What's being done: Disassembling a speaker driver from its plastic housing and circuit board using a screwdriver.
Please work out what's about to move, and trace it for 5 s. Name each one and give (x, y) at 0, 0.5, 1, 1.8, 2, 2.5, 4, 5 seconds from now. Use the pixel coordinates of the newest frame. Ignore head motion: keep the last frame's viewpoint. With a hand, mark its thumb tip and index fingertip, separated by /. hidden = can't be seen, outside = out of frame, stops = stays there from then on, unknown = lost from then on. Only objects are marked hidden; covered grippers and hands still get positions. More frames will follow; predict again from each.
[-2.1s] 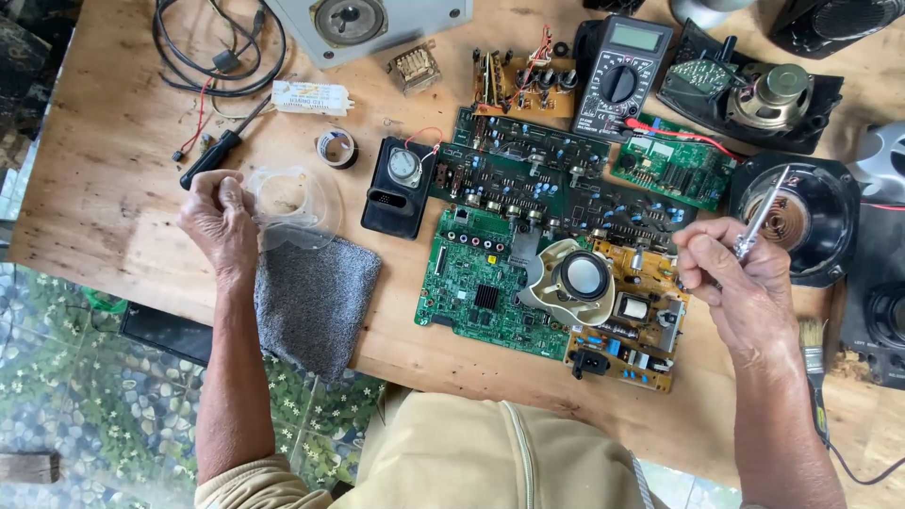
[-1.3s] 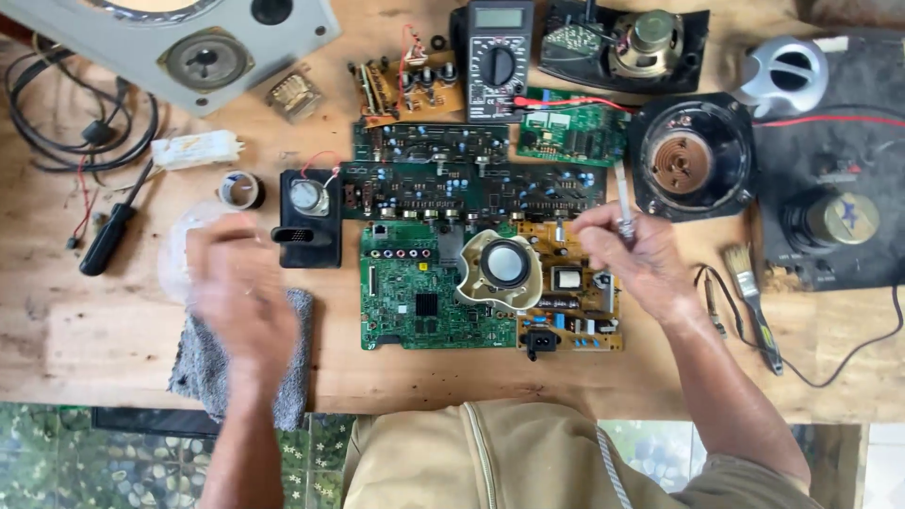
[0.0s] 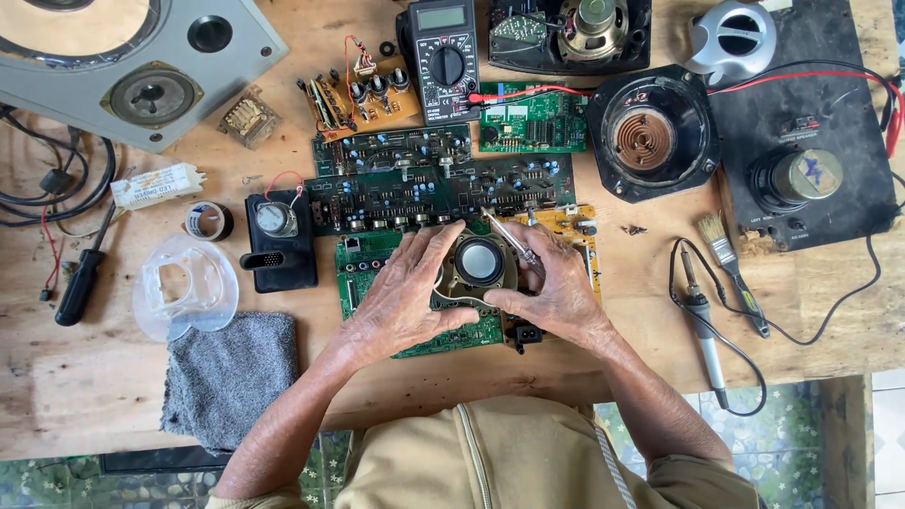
clear-handled tester screwdriver: (519, 247) (511, 247) (517, 248) (524, 249) (527, 231) (535, 214) (585, 159) (554, 124)
small round black-rimmed speaker driver: (479, 262) (481, 260) (485, 263) (488, 263) (488, 250) (498, 242) (532, 190) (505, 147)
cream apple-shaped plastic speaker housing: (475, 274) (477, 271) (481, 274) (482, 296) (481, 296) (502, 288) (488, 271) (480, 231)
left hand: (476, 315)/(462, 220) (473, 293)/(480, 229) (479, 292)/(485, 231) (487, 296)/(482, 241) (489, 277)/(480, 230) (499, 311)/(480, 205) (489, 316)/(475, 204) (474, 258)/(467, 153)
right hand: (482, 297)/(499, 225) (478, 288)/(489, 231) (483, 288)/(499, 236) (489, 289)/(498, 243) (497, 267)/(503, 228) (503, 236)/(503, 210) (550, 201)/(537, 163) (523, 152)/(524, 125)

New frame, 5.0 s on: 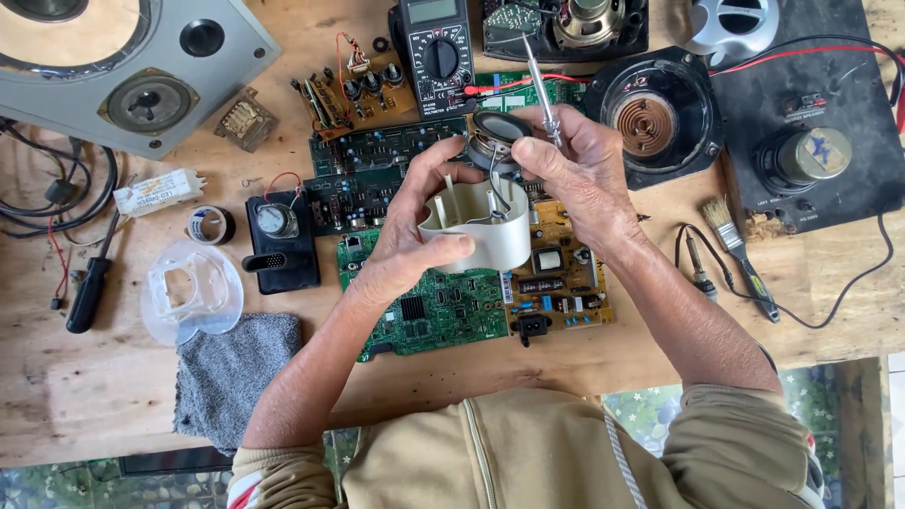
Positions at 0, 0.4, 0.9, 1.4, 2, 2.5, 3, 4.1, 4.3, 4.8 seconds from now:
clear-handled tester screwdriver: (547, 110) (555, 107) (538, 164) (522, 198) (516, 200) (505, 209) (511, 217) (573, 180) (562, 194) (569, 220)
small round black-rimmed speaker driver: (499, 137) (504, 133) (500, 197) (490, 228) (488, 228) (473, 242) (469, 248) (454, 240) (448, 237) (452, 248)
cream apple-shaped plastic speaker housing: (478, 223) (486, 224) (494, 247) (489, 250) (489, 252) (476, 259) (482, 261) (485, 254) stops
left hand: (472, 250)/(460, 144) (487, 253)/(480, 173) (501, 281)/(462, 175) (495, 280)/(468, 186) (499, 283)/(483, 198) (497, 286)/(488, 207) (502, 282)/(505, 211) (495, 276)/(492, 217) (495, 276)/(491, 222) (497, 301)/(486, 235)
right hand: (518, 141)/(518, 114) (517, 145)/(515, 113) (515, 206)/(507, 172) (500, 230)/(496, 200) (490, 241)/(494, 211) (482, 245)/(479, 219) (480, 224)/(463, 222) (570, 218)/(563, 176) (584, 224)/(564, 202) (589, 262)/(578, 241)

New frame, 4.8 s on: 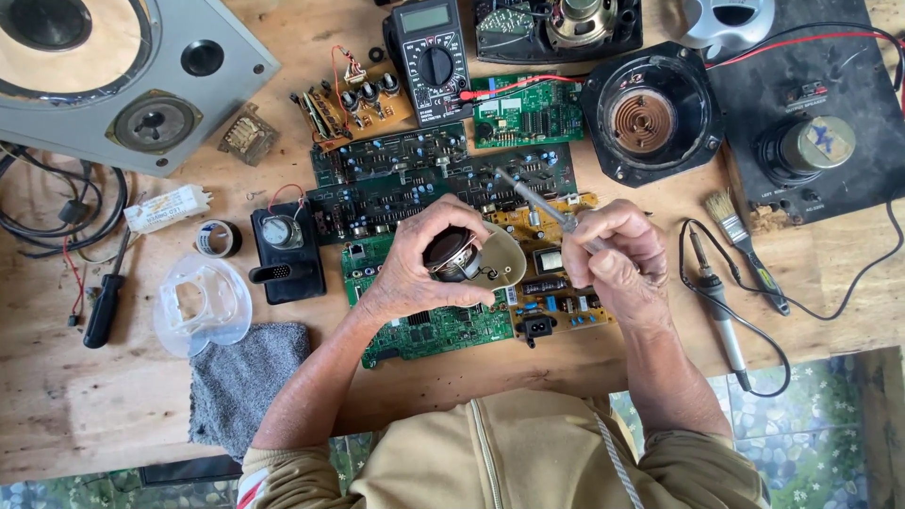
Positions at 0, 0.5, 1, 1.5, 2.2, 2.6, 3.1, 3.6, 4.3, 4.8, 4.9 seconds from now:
clear-handled tester screwdriver: (566, 222) (556, 253) (548, 274) (550, 273) (563, 269) (558, 266) (557, 266) (557, 279) (558, 275) (565, 273) (565, 274)
left hand: (498, 305)/(485, 240) (448, 290)/(479, 240) (436, 258)/(480, 234) (444, 257)/(484, 235) (459, 254)/(492, 243) (453, 250)/(491, 244) stops
right hand: (587, 263)/(576, 242) (584, 280)/(575, 263) (571, 284)/(556, 281) (579, 297)/(551, 281) (648, 249)/(572, 280) (627, 246)/(564, 273) (617, 244)/(560, 273) (580, 276)/(553, 293) (593, 262)/(567, 283) stops

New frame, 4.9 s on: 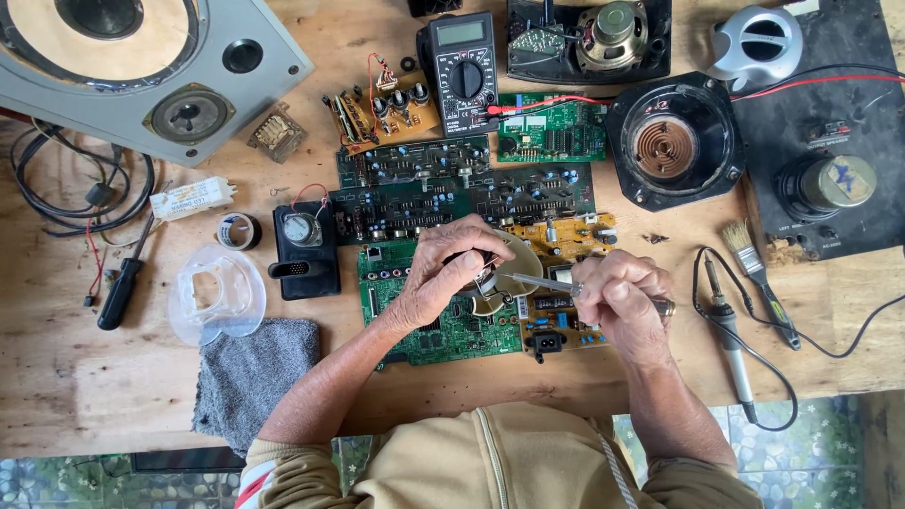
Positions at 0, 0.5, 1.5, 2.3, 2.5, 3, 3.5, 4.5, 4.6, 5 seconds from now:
right hand: (611, 283)/(583, 302) (604, 285)/(575, 303) (590, 280)/(571, 303) (607, 283)/(582, 302) (601, 283)/(577, 301) (595, 284)/(572, 304) (586, 292)/(567, 309) (601, 281)/(578, 304) stops

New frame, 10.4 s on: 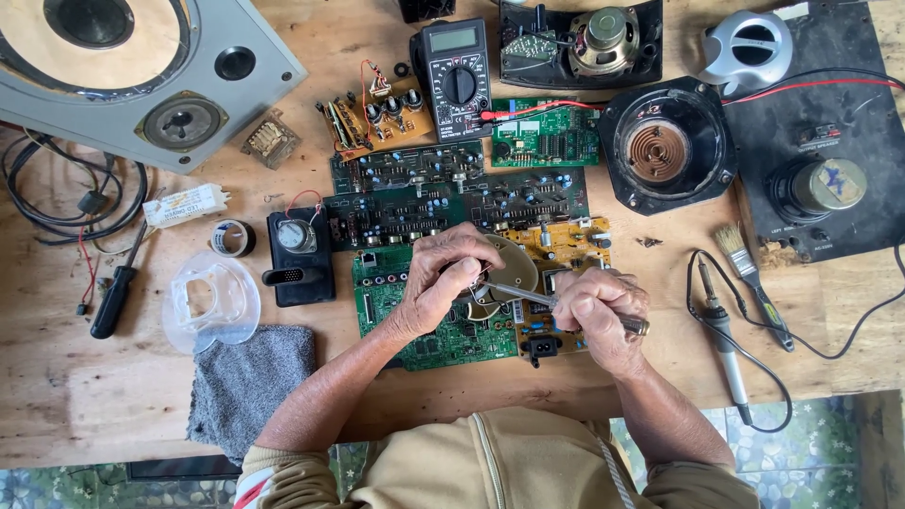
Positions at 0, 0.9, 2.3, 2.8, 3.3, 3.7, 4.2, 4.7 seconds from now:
right hand: (572, 294)/(557, 314) (589, 283)/(569, 307) (595, 284)/(572, 307) (591, 280)/(568, 302) (586, 284)/(564, 306) (587, 284)/(567, 305) (587, 289)/(567, 310) (578, 292)/(559, 311)

